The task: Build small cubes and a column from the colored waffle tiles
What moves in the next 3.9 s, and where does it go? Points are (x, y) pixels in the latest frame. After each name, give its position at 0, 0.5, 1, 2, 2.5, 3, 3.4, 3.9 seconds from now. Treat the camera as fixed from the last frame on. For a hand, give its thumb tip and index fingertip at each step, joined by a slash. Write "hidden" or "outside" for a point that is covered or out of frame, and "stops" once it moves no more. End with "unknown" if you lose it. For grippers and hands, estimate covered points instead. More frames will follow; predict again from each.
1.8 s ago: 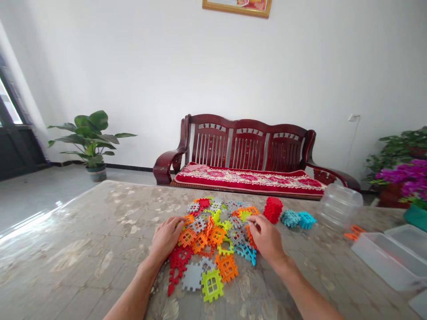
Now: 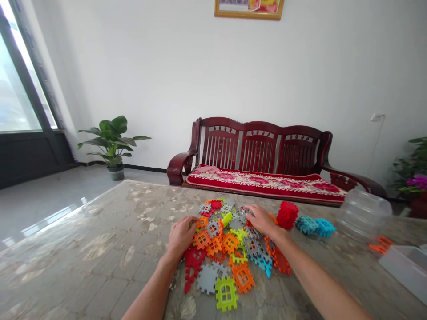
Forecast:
gray solid waffle tile: (273, 233) (273, 233) (273, 233) (278, 236) (295, 234) (299, 243) (297, 241) (296, 239)
right hand: (248, 214)/(243, 208) (240, 238)/(231, 237) (227, 252)/(217, 244) (279, 243)/(276, 231) (294, 241)/(297, 230) (300, 246)/(302, 233) (297, 246)/(299, 235) (295, 242)/(294, 235)

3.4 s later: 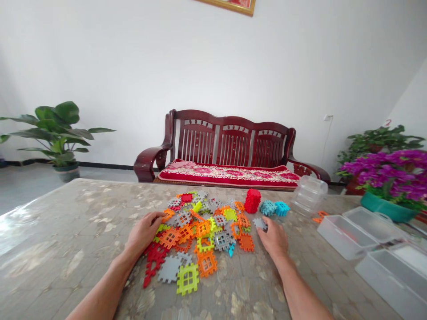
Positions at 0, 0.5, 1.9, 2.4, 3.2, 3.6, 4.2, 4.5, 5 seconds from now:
orange window waffle tile: hidden hidden (249, 216) (284, 221) (289, 221) stops
right hand: (260, 227)/(262, 218) (257, 223)/(257, 218) (252, 221)/(254, 213) (287, 226)/(291, 216) (288, 224)/(297, 216) (289, 224)/(294, 216) (288, 224)/(294, 215) (289, 220)/(287, 216) (238, 239)/(236, 219)

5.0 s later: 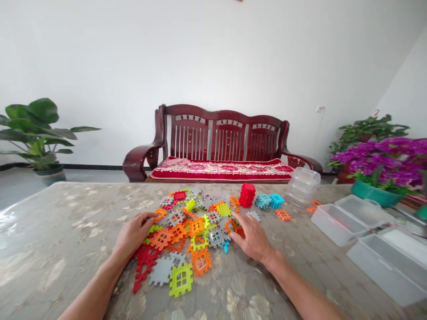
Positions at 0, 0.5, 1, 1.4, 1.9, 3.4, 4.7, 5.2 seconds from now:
orange frame waffle tile: (232, 227) (234, 228) (234, 226) (237, 223) (270, 221) (283, 214) stops
dark orange solid waffle tile: (244, 236) (244, 236) (244, 236) (244, 236) (244, 236) (244, 236) (269, 218) (269, 216)
right hand: (233, 234)/(231, 214) (235, 235)/(229, 218) (233, 232)/(233, 215) (235, 228)/(236, 209) (268, 222)/(272, 209) (282, 215)/(290, 208) (274, 213)/(269, 212) (270, 219)/(271, 212)

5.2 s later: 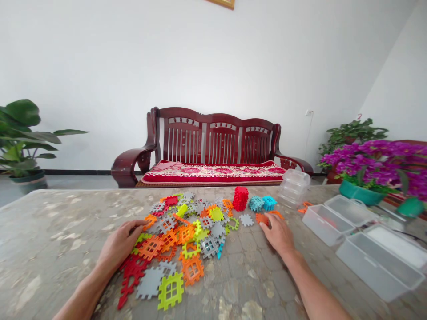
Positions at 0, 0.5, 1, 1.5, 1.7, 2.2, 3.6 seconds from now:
right hand: (264, 222)/(264, 215) (260, 220)/(260, 214) (262, 221)/(260, 213) (234, 228)/(230, 215) (223, 223)/(222, 209) (226, 209)/(221, 200) (234, 217)/(232, 206)

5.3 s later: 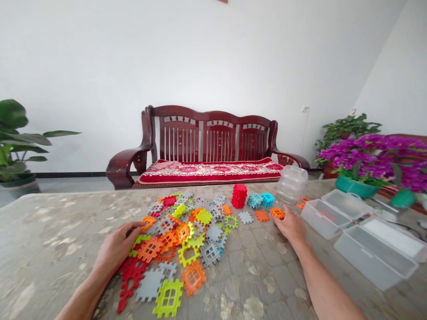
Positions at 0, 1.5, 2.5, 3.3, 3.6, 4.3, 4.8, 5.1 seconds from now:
orange solid waffle tile: (226, 210) (224, 208) (227, 209) (234, 221) (232, 220) (233, 222) (246, 210) (277, 210)

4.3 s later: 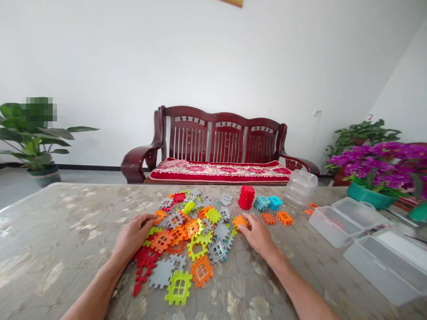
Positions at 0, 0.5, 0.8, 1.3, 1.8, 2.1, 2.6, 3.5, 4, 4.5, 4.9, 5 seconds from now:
orange solid waffle tile: (240, 222) (254, 211) (285, 214) stops
lime green solid waffle tile: (213, 215) (213, 215) (213, 215) (213, 215) (213, 215) (213, 215) (213, 215) (219, 210) (222, 215) hidden hidden hidden
orange frame waffle tile: hidden hidden hidden hidden hidden hidden hidden (206, 213) (206, 213) (208, 211) (213, 207) (216, 206)
right hand: (242, 225)/(241, 215) (255, 219)/(256, 206) (284, 216)/(292, 207) (283, 216)/(293, 208) (283, 218)/(293, 210) (282, 213)/(284, 206) (238, 224)/(233, 216) (225, 212)/(220, 203) (226, 216)/(221, 207) (206, 216)/(211, 203) (211, 214)/(213, 197) (213, 214)/(214, 197)

